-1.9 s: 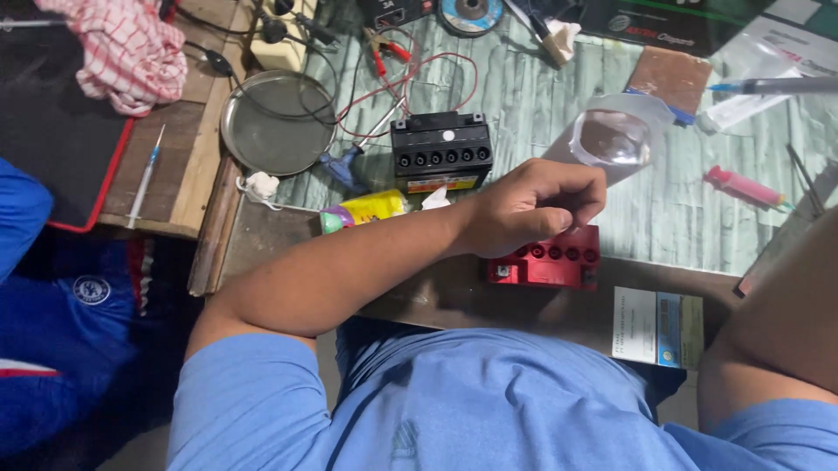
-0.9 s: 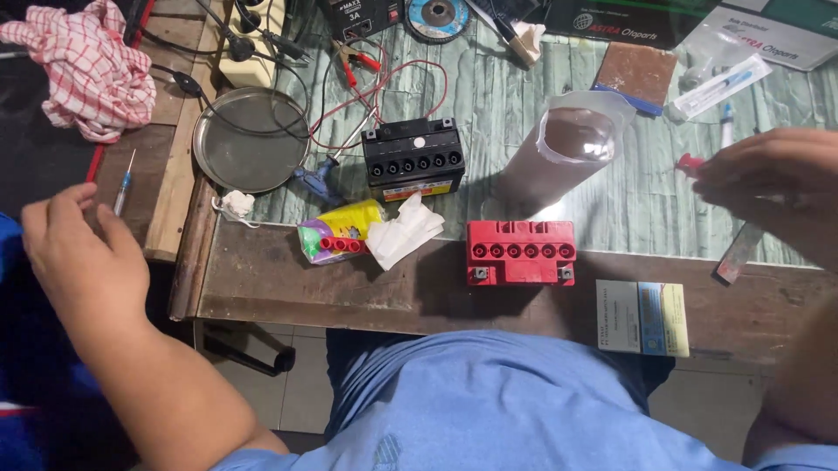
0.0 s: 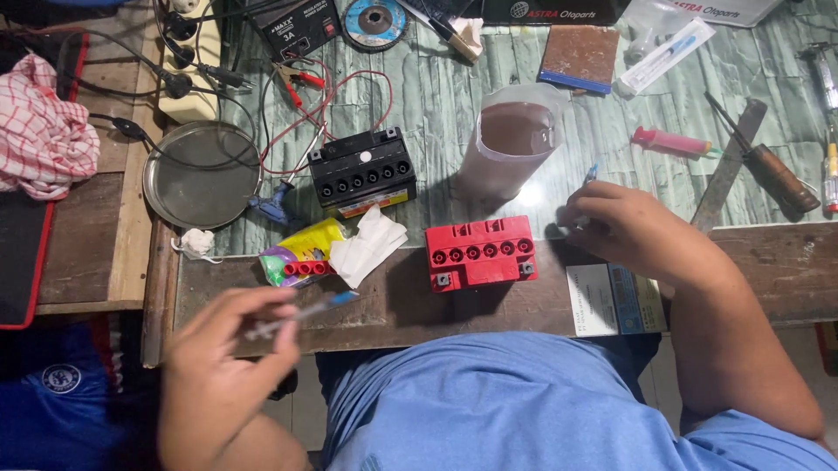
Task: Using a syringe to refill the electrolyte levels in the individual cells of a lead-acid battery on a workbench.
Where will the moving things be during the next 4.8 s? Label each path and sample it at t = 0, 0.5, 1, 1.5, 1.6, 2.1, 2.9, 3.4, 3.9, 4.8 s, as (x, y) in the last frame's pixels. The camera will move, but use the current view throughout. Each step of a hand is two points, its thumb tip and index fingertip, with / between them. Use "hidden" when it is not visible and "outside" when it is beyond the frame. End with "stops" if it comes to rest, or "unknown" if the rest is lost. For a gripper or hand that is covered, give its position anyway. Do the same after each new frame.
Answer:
thin syringe with blue needle hub and white plunger: (299, 315) (490, 264) hidden hidden hidden hidden (525, 211) (524, 217) (521, 216) (515, 230)
left hand: (286, 325)/(287, 296) (467, 288)/(481, 266) (541, 231)/(588, 185) (568, 232)/(611, 182) (566, 233)/(608, 185) (548, 231)/(580, 198) (546, 238)/(555, 211) (545, 241)/(547, 231) (543, 239)/(552, 225) (541, 239)/(531, 232)
right hand: (569, 241)/(562, 225) (581, 282)/(569, 273) (537, 251)/(545, 228) (546, 231)/(552, 218) (544, 232)/(547, 217) (524, 241)/(524, 224) (525, 238)/(532, 216) (522, 240)/(533, 234) (527, 242)/(528, 220) (524, 240)/(533, 234)

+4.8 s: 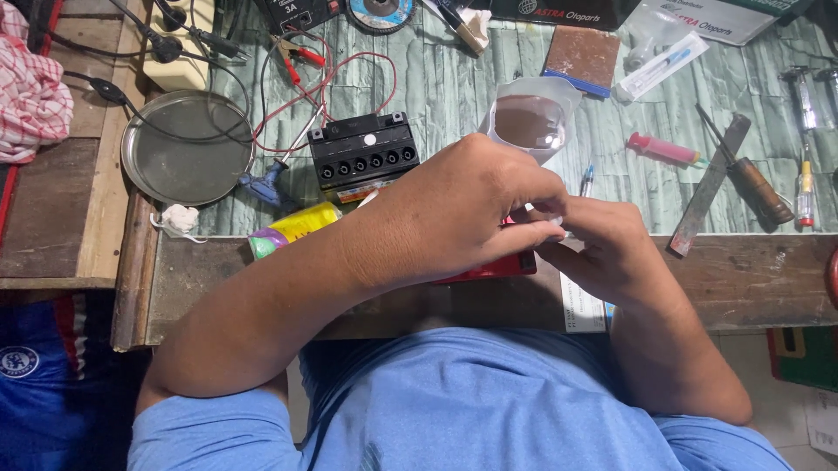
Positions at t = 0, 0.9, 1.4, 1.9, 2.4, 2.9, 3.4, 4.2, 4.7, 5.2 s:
thin syringe with blue needle hub and white plunger: (554, 221) (562, 231) hidden hidden hidden (579, 245) (556, 224) (564, 218) (560, 221) (541, 227)
left hand: (562, 235)/(552, 227) (564, 227)/(529, 215) (568, 225)/(527, 213) (566, 217)/(531, 212) (539, 202)/(532, 211) (566, 202)/(563, 198) (537, 239)/(566, 192) (546, 227)/(563, 218) (530, 236)/(558, 224) (532, 223)/(541, 223)
right hand: (530, 236)/(540, 231) (532, 237)/(537, 236) (532, 237)/(538, 237) (537, 235)/(555, 241) (538, 235)/(562, 242) (542, 238)/(555, 248) (534, 241)/(524, 227) (589, 232)/(626, 188) (571, 226)/(610, 204) (550, 228)/(559, 212)

